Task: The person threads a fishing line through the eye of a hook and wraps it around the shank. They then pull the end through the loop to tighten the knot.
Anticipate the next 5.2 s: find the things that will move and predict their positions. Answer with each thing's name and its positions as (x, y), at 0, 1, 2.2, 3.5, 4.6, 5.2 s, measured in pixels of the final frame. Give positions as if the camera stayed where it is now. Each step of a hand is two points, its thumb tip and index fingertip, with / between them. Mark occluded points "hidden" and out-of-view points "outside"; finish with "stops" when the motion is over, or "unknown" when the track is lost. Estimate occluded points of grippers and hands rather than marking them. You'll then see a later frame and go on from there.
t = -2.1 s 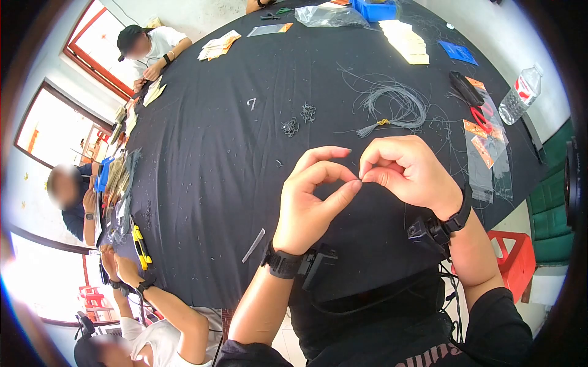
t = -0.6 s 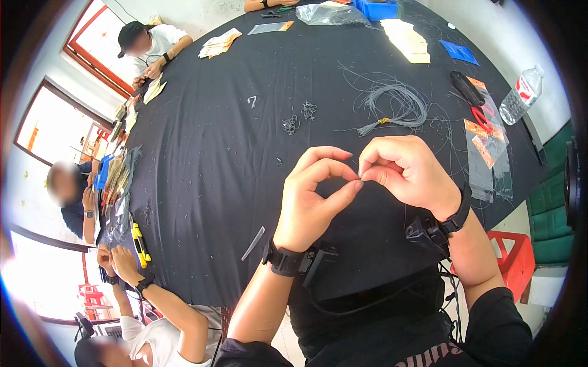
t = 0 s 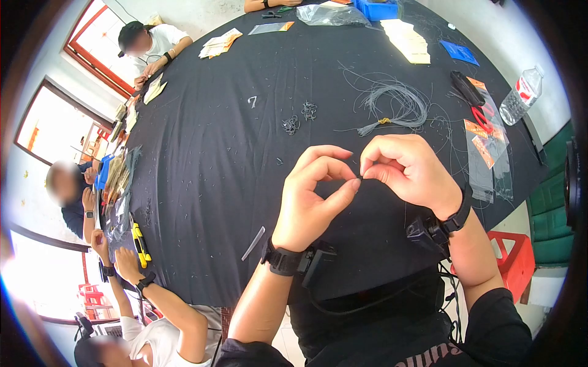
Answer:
thin gray fishing line strand: hidden hidden hidden (367, 182) (358, 171) (359, 174)
left hand: (352, 186)/(348, 178) (355, 191)/(349, 181) (353, 179)/(349, 173) (349, 178)/(347, 163) (344, 176)/(344, 172) (342, 178)/(342, 173)

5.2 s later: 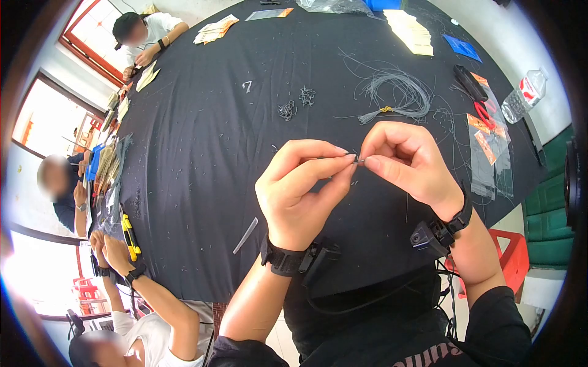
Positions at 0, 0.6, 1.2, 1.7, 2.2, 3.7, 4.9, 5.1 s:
small dark fishing hook: (359, 161) (362, 164) (365, 166) (369, 169) (371, 173) stops
thin gray fishing line strand: (363, 162) (365, 165) (369, 167) (371, 171) (375, 175) stops
left hand: (344, 166)/(344, 160) (342, 170)/(349, 160) (345, 172)/(354, 164) (346, 176)/(355, 169) (349, 177)/(357, 172) (351, 181)/(359, 174) stops
right hand: (367, 163)/(366, 162) (369, 163)/(368, 164) (373, 163)/(377, 171) (376, 160)/(384, 175) (382, 165)/(388, 174) unknown

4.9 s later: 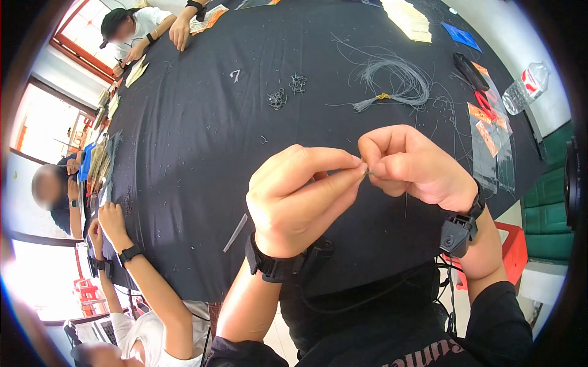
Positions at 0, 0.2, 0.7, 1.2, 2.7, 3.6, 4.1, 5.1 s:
small dark fishing hook: (368, 172) (368, 171) (367, 171) (369, 172) (367, 176) (364, 163) (365, 169) (365, 185)
thin gray fishing line strand: (371, 173) (371, 173) (370, 172) (370, 174) (381, 182) (375, 173) (375, 181) (372, 197)
left hand: (343, 177)/(353, 170) (343, 176)/(353, 170) (343, 174)/(351, 168) (343, 177)/(354, 171) (352, 176)/(353, 165) (349, 172)/(349, 160) (355, 172)/(349, 163) (360, 190)/(354, 189)
right hand: (379, 169)/(380, 177) (382, 171)/(380, 176) (381, 172)/(381, 171) (376, 166)/(387, 173) (378, 149)/(376, 159) (365, 161)/(364, 149) (375, 168)/(371, 158) (373, 183)/(370, 176)

